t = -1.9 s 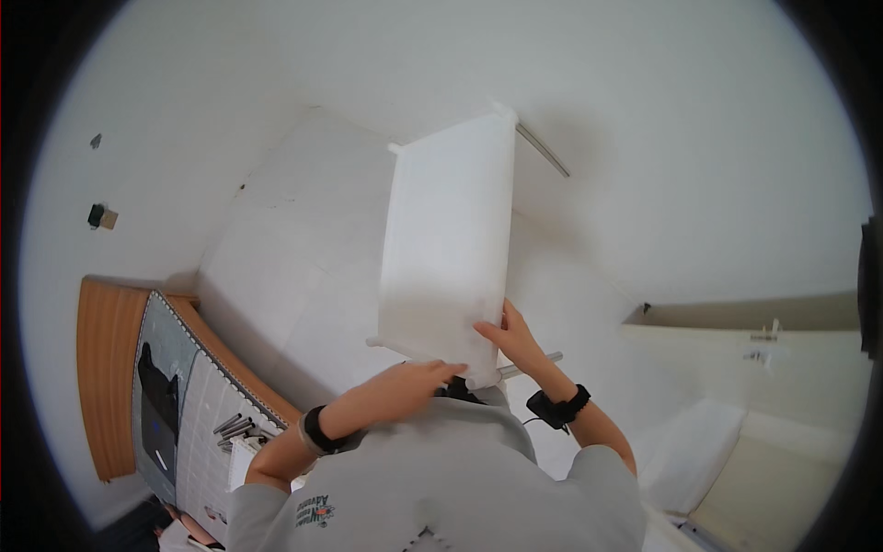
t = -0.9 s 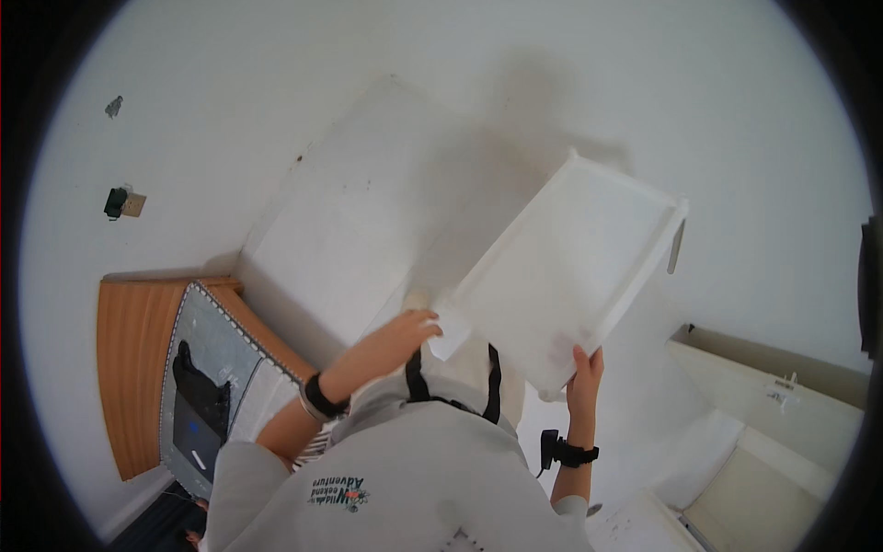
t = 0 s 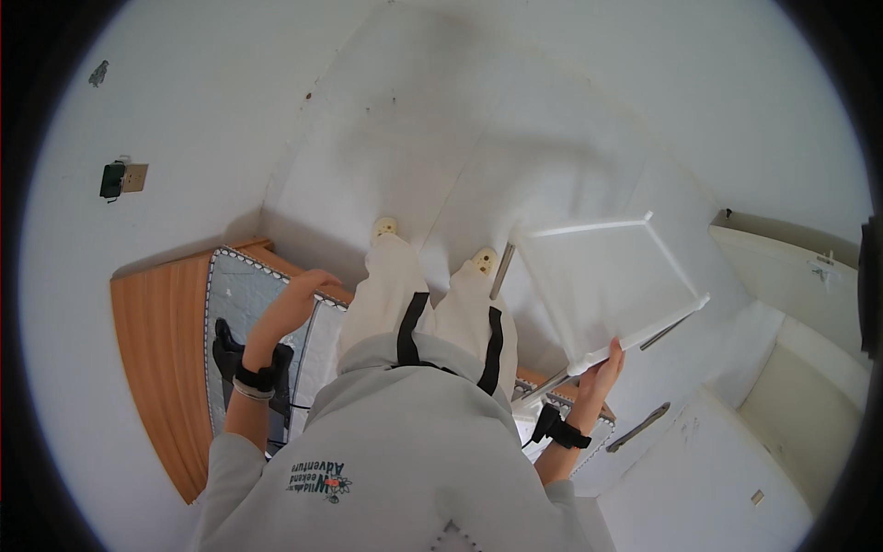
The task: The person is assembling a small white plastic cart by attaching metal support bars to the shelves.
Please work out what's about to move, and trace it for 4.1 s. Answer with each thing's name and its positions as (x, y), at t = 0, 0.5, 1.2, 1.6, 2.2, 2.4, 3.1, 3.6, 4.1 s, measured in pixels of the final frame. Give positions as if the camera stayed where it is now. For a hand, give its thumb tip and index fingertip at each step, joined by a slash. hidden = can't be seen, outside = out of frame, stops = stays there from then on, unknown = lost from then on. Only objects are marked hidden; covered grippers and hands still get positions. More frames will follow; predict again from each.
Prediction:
white plastic shelf with four metal legs: (610, 287) (577, 280) (474, 219) (437, 221) (424, 216) (425, 217) (420, 249) stops
left hand: (311, 295)/(336, 283) (203, 296)/(213, 293) (385, 223)/(386, 224) (406, 224)/(391, 219) (389, 213)/(380, 191) (384, 208)/(378, 186) (265, 320)/(271, 307) (280, 303)/(280, 292) (278, 302)/(280, 297)
right hand: (616, 339)/(616, 329) (567, 330)/(572, 324) (469, 236)/(472, 235) (440, 238)/(445, 232) (447, 274)/(448, 273) (453, 285)/(453, 285) (429, 415)/(433, 413) (437, 363)/(440, 360) (413, 383)/(416, 380)

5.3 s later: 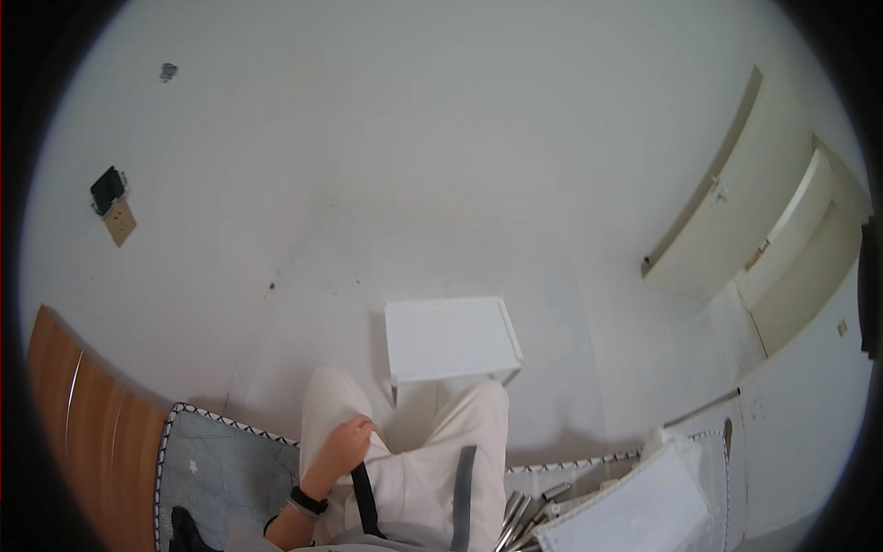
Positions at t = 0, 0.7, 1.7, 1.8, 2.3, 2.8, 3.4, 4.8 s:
white plastic shelf tray: (632, 513) (630, 514) (436, 348) (423, 356) (428, 392) (419, 420) (446, 380) (435, 339)
left hand: (366, 437)/(371, 430) (387, 436)/(393, 429) (330, 378)/(322, 357) (324, 387)/(317, 370) (334, 398)/(330, 387) (336, 417)/(333, 412) (345, 402)/(333, 388) (394, 429)/(389, 389)
right hand: (646, 544)/(656, 542) outside (495, 401)/(501, 388) (482, 406)/(486, 393) (491, 422)/(494, 418) (489, 433)/(485, 432) (488, 387)/(502, 383) (425, 362)/(425, 358)

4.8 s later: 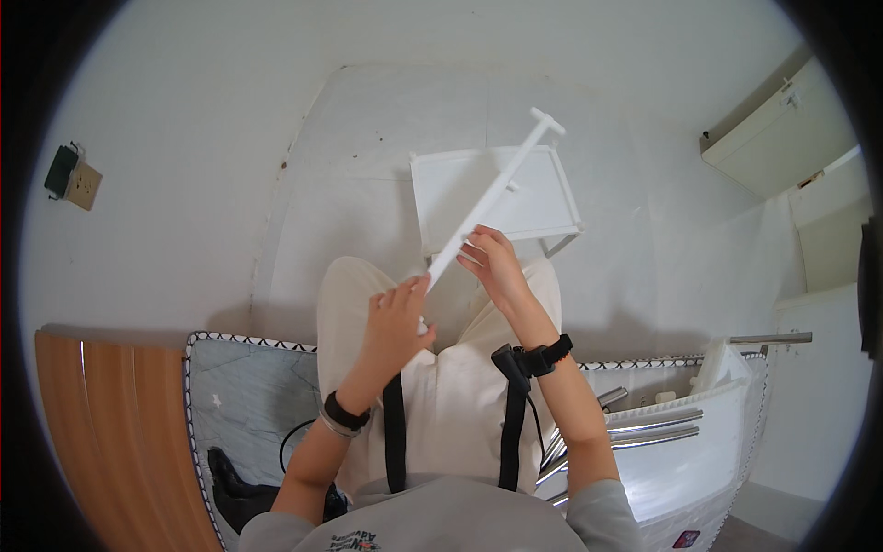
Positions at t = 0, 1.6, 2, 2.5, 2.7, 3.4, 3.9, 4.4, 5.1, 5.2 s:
white plastic shelf tray: (486, 204) (478, 209) (521, 205) (491, 199) (486, 199) (499, 224) (466, 221) (461, 229) (466, 211) (458, 210)
metal support bar: (651, 421) (651, 421) (651, 421) (651, 421) (651, 421) (651, 421) (653, 423) (672, 414) (689, 261) (581, 264)
left hand: (434, 330)/(426, 278) (369, 246)/(370, 231) (424, 261)/(428, 250) (481, 309)/(477, 268) (485, 316)/(481, 274) (470, 308)/(469, 269) (432, 282)/(421, 259) (433, 275)/(418, 273) (460, 268)/(432, 296) (458, 261)/(432, 289)
right hand: (474, 237)/(473, 230) (573, 263)/(569, 239) (608, 244)/(598, 255) (488, 264)/(500, 275) (476, 272)/(487, 278) (493, 316)/(500, 297) (635, 426)/(637, 415) (657, 412)/(662, 392) (665, 265)/(666, 224) (579, 274)/(586, 240)

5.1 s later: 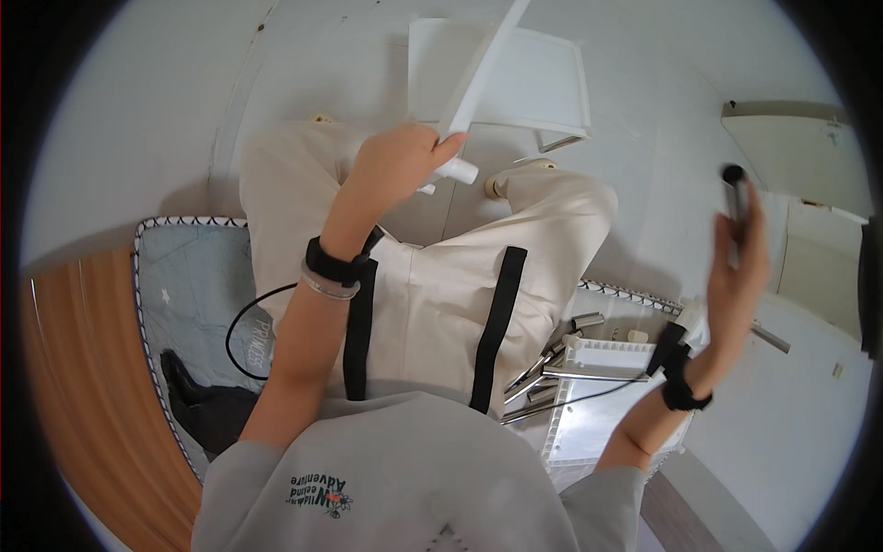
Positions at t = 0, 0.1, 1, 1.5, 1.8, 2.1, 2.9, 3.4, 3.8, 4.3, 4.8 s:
white plastic shelf tray: (476, 76) (466, 71) (429, 98) (433, 100) (431, 96) (434, 93) (432, 100) (426, 93) (422, 89) (443, 79) (432, 79)
metal support bar: (735, 221) (609, 173) (510, 225) (504, 233) (504, 231) (506, 231) (506, 235) (508, 227) (505, 220) (507, 229) (510, 229)
left hand: (455, 140)/(414, 169) (455, 131)/(414, 161) (446, 147)/(409, 166) (449, 166)/(419, 159) (446, 143)/(423, 149) (448, 138)/(425, 145) (449, 145)/(426, 153) (446, 140)/(427, 144) (445, 141)/(419, 146) (447, 142)/(428, 144) (447, 145)/(431, 144)
right hand: (705, 211)/(719, 170) (606, 182)/(622, 147) (488, 196)/(485, 168) (479, 209)/(473, 181) (477, 205)/(470, 173) (474, 206)/(470, 176) (459, 212)/(474, 194) (460, 201)/(474, 181) (449, 200)/(468, 184) (447, 203)/(470, 201) (450, 208)/(468, 198)

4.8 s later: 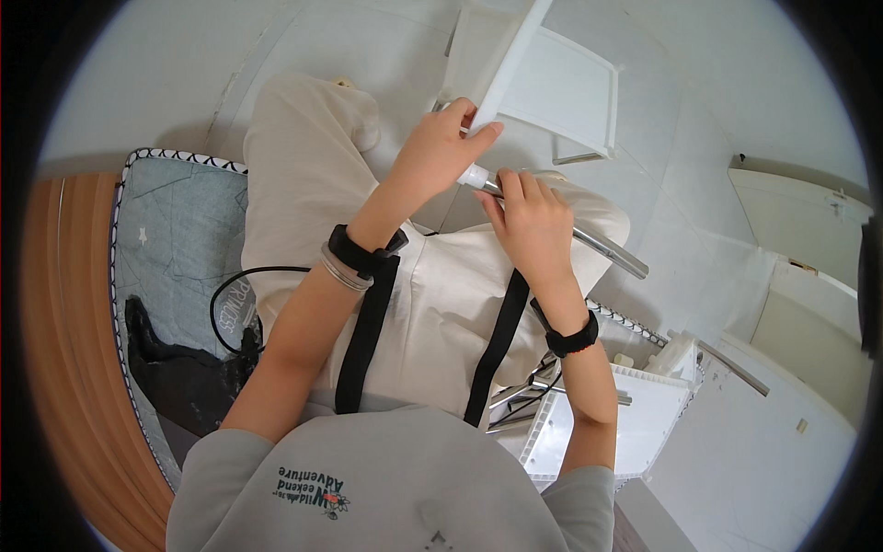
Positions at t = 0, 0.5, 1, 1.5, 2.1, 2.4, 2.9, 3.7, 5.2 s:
white plastic shelf tray: (497, 62) (491, 61) (486, 62) (496, 65) (488, 58) (484, 56) (485, 68) (458, 104) (480, 96)
metal support bar: (568, 226) (568, 221) (574, 221) (568, 225) (575, 217) (577, 214) (574, 217) (574, 189) (519, 289)
metal support bar: (590, 393) (590, 393) (590, 393) (590, 393) (590, 393) (590, 393) (590, 393) (590, 393) (544, 246)
left hand: (496, 131)/(476, 127) (492, 126)/(468, 124) (496, 134)/(467, 133) (501, 141)/(471, 137) (495, 135)/(473, 135) (489, 128)/(465, 132) (486, 126)/(466, 129) (450, 111)/(431, 113) (449, 223)/(437, 180)
right hand: (484, 196)/(506, 189) (490, 197)/(511, 190) (490, 199)/(515, 185) (488, 203)/(511, 200) (492, 200)/(515, 184) (485, 196)/(514, 185) (493, 199)/(516, 191) (585, 408)/(594, 383) (527, 269)/(532, 254)

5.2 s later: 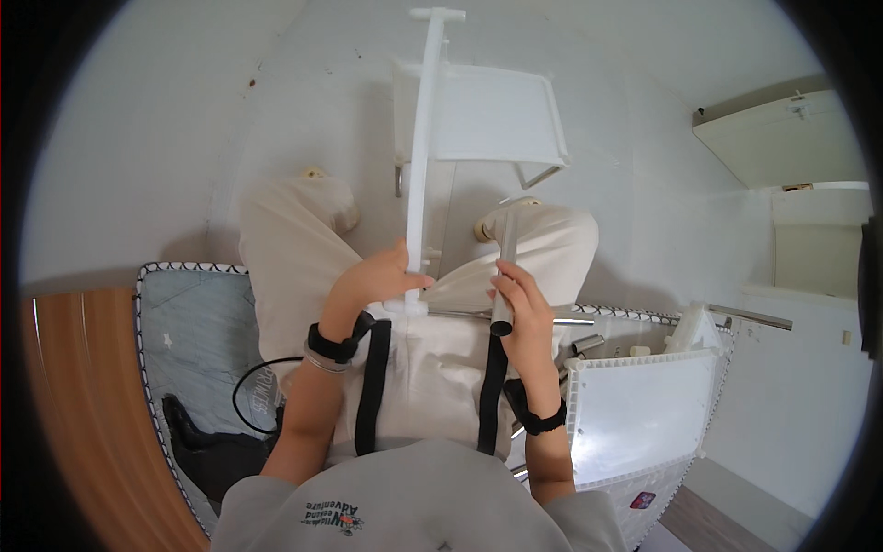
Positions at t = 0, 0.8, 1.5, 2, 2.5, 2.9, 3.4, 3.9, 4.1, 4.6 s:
white plastic shelf tray: (422, 159) (424, 161) (401, 164) (409, 75) outside (418, 26) (431, 42) (441, 45) (446, 50) (443, 60)
metal support bar: (508, 317) (508, 318) (509, 319) (517, 307) (495, 124) (515, 164) (515, 179) (497, 177) (488, 178) hidden
metal support bar: (505, 273) (491, 284) (486, 283) (502, 265) (521, 268) (537, 271) (608, 211) (616, 233) (602, 213) (583, 203)
left hand: (428, 278)/(410, 243) (445, 53)/(437, 6) (389, 48)/(386, 19) (363, 12)/outside (434, 61)/(460, 16) (436, 109)/(441, 62) (450, 137)/(456, 100) (452, 157)/(461, 125) (450, 165)/(468, 137) (434, 191)/(454, 163)
right hand: (500, 298)/(498, 284) (470, 321)/(481, 305) (476, 325)/(472, 311) (491, 312)/(488, 294) (501, 313)/(505, 296) (518, 301)/(528, 289) (660, 292)/(654, 264) (719, 283)/(698, 272) (702, 257)/(680, 250) (681, 215)/(661, 218)

